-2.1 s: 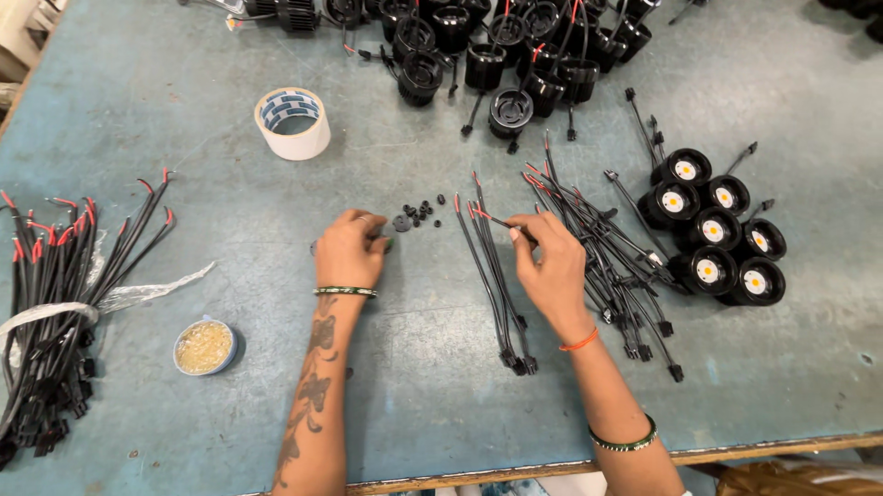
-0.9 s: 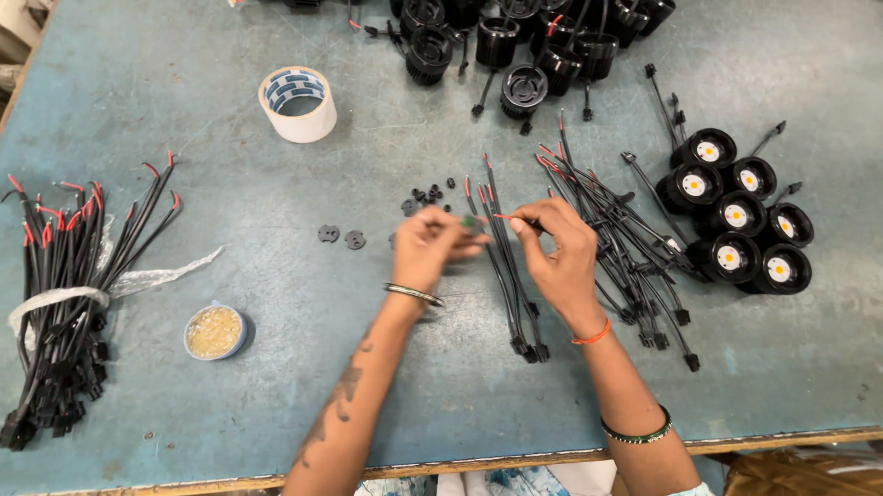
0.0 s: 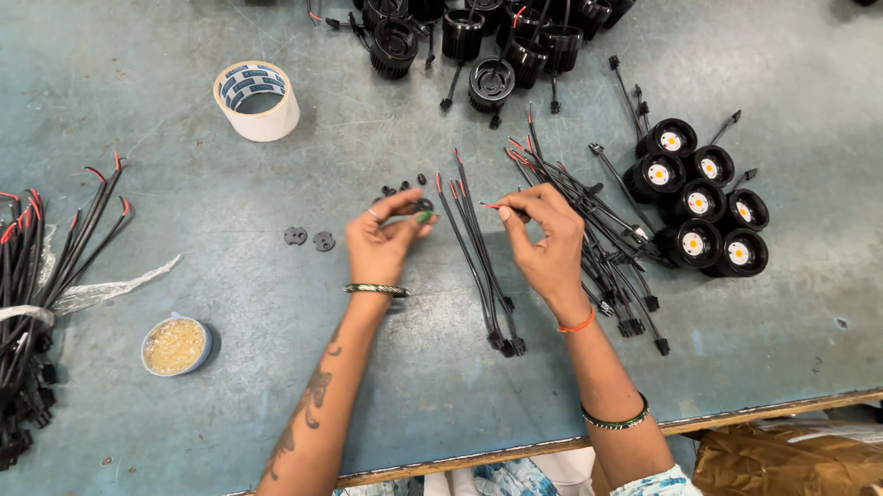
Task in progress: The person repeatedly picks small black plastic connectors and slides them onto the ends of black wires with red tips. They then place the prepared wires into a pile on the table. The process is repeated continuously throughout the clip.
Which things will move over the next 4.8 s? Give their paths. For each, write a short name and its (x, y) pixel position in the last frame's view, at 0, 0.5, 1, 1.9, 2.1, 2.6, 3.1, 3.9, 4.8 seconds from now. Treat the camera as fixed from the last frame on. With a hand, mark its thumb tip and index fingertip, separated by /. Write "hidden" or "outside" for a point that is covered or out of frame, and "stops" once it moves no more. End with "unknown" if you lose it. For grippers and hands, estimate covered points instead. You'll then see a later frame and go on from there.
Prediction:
black wire with red tip: (524, 215) (506, 224) (523, 214) (491, 233) (494, 231) (481, 233) (504, 246) (490, 239) (429, 249)
small black plastic disc: (422, 207) (468, 231) (443, 215) (455, 223) (456, 224) (458, 227) hidden hidden hidden
left hand: (421, 215)/(418, 191) (460, 243)/(460, 218) (440, 225)/(437, 205) (453, 234)/(447, 213) (455, 234)/(450, 213) (455, 235)/(444, 200) (463, 242)/(455, 203) (448, 232)/(448, 195) (405, 255)/(402, 241)
right hand: (505, 208)/(503, 200) (489, 220)/(487, 215) (508, 210)/(509, 203) (477, 228)/(477, 219) (479, 226)/(481, 217) (473, 235)/(469, 222) (470, 232)/(474, 196) (474, 233)/(474, 234) (439, 257)/(441, 251)

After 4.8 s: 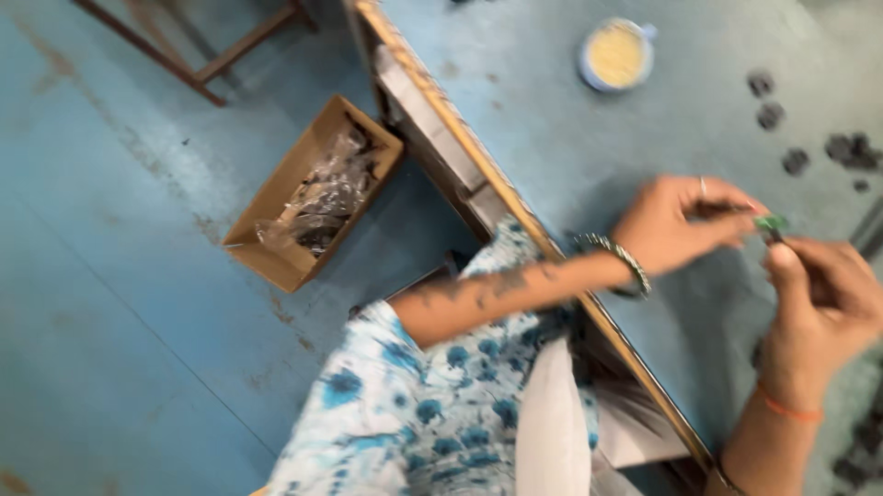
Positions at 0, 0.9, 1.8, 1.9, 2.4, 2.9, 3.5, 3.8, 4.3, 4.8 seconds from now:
black wire with red tip: (781, 242) hidden hidden hidden hidden (831, 233) outside outside (873, 296) outside
tiny black plastic connector: hidden hidden hidden hidden hidden hidden hidden hidden (817, 203) (808, 245)
left hand: (754, 221)/(768, 209) (862, 246)/(844, 235) (838, 227)/(839, 228) (838, 223)/(832, 235) (793, 177)/(801, 183) (771, 205)/(777, 205) (794, 143)/(815, 138) (810, 169)/(830, 159) (807, 192)/(828, 190) (796, 230)/(807, 232)
right hand: (778, 257)/(782, 255) (709, 232)/(709, 228) (709, 260)/(710, 249) (711, 260)/(712, 249) (700, 256)/(702, 241) (846, 284)/(844, 260) outside outside (864, 288)/outside (879, 291)/outside

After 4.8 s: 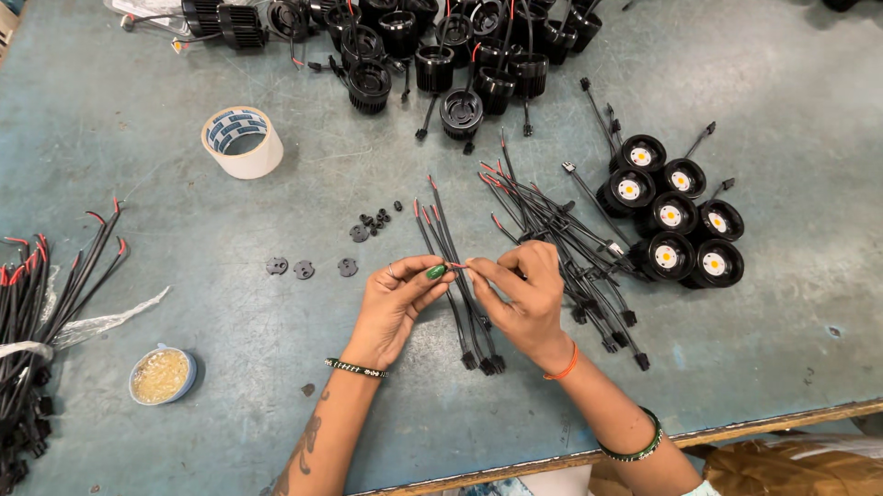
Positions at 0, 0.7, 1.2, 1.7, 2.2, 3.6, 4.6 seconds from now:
tiny black plastic connector: (447, 267) (449, 272) (454, 274) hidden hidden hidden (386, 252)
left hand: (430, 271)/(439, 262) (433, 273)/(441, 265) (438, 275)/(446, 267) (442, 274)/(450, 263) (448, 265)/(459, 258) (443, 261)/(441, 270) (371, 242)/(376, 251)
right hand: (473, 272)/(472, 260) (464, 281)/(462, 273) (473, 276)/(471, 267) (481, 277)/(460, 257) (470, 274)/(466, 251) (460, 282)/(468, 267) (455, 281)/(465, 274)

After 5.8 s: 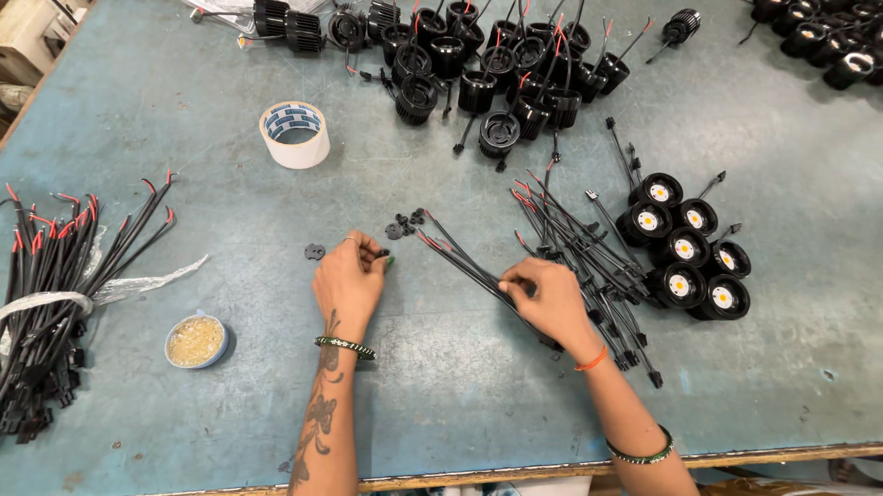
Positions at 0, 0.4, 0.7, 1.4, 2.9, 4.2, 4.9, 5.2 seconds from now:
black wire with red tip: (486, 285) (489, 283) (499, 288) (506, 299) (504, 302) (509, 310) (510, 309) (521, 320)
black wire with red tip: (490, 280) (464, 260) stops
small black plastic disc: (382, 254) (433, 256) (470, 276) hidden (471, 287) (489, 275) (475, 277) (480, 284)
left hand: (383, 259)/(372, 252) (441, 265)/(439, 251) (474, 281)/(480, 285) (470, 291)/(460, 285) (477, 289)/(471, 283) (475, 289)/(480, 278) (467, 290)/(470, 269) (472, 296)/(475, 274)
right hand: (502, 285)/(505, 280) (499, 286)/(484, 272) (483, 293)/(477, 270) (489, 285)/(489, 275) (485, 289)/(486, 282) (491, 287)/(497, 267) (491, 291)/(485, 296) (498, 288)/(493, 303)

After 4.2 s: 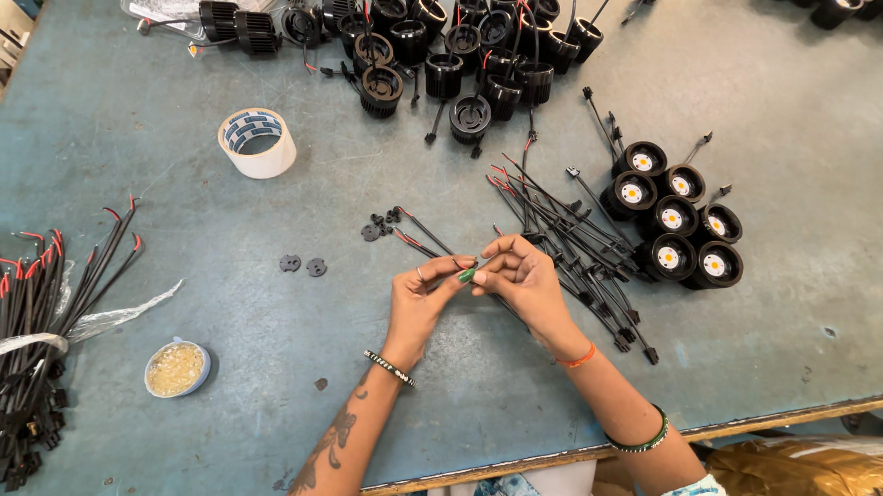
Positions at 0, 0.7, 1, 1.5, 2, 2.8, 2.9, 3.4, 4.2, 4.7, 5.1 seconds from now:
black wire with red tip: (499, 296) (501, 295) (512, 306) (501, 283) (489, 286) (485, 297) (479, 299) (474, 294) (458, 280) (494, 259) (494, 262)
left hand: (463, 279)/(467, 267) (455, 280)/(457, 258) (461, 286)/(462, 263) (457, 284)/(455, 264) (442, 274)/(443, 261) (444, 270)/(443, 294) (443, 270)/(439, 293) (445, 265)/(424, 291) (440, 263)/(433, 279) (374, 253)/(367, 227) (379, 254)/(370, 233)
right hand: (479, 275)/(484, 254) (479, 279)/(474, 285) (486, 275)/(483, 291) (469, 279)/(469, 276) (461, 288)/(455, 258) (452, 292)/(461, 275) (451, 303)/(461, 280) (454, 298)/(461, 284) (469, 287)/(453, 275) (488, 257)/(479, 247) (485, 258)/(477, 249)

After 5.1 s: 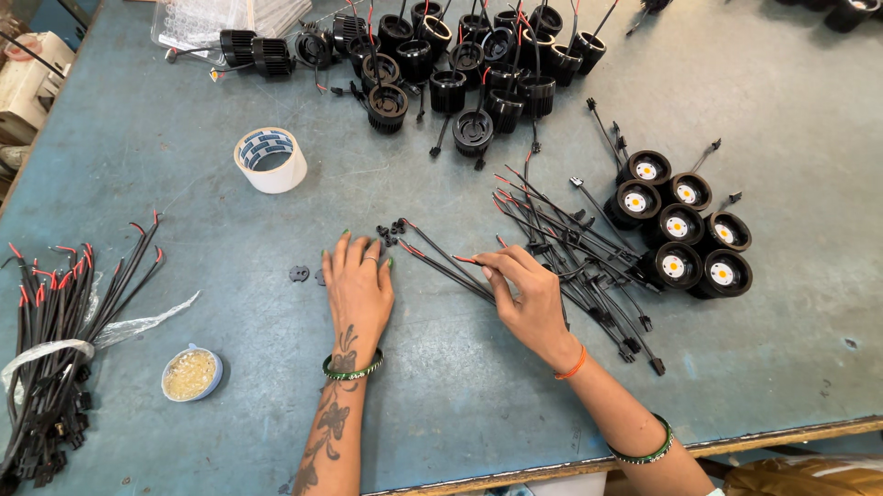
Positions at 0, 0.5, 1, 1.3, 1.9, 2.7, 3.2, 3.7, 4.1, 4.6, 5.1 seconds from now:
black wire with red tip: (497, 270) (496, 270) (500, 271) (499, 274) (497, 282) (493, 292) (494, 291) (494, 288) (496, 285) (497, 286) (483, 289)
tiny black plastic connector: hidden hidden hidden (393, 246) (448, 267) (454, 281) (460, 284) (463, 282) (465, 282) (466, 282) (449, 287)
left hand: (386, 263)/(376, 242) (395, 279)/(374, 250) (389, 260)/(385, 246) (396, 251)/(389, 244) (436, 273)/(428, 250) (441, 285)/(434, 262) (446, 290)/(439, 267) (450, 286)/(443, 268) (450, 284)/(444, 268) (453, 288)/(444, 272) (432, 293)/(427, 274)
right hand: (488, 266)/(479, 257) (489, 268)/(480, 259) (487, 269)/(480, 259) (486, 272)/(478, 261) (477, 281)/(473, 268) (476, 286)/(476, 277) (476, 288)/(477, 277) (476, 287)/(475, 278) (479, 281)/(478, 272) (477, 282)/(476, 277) (475, 292)/(465, 268)

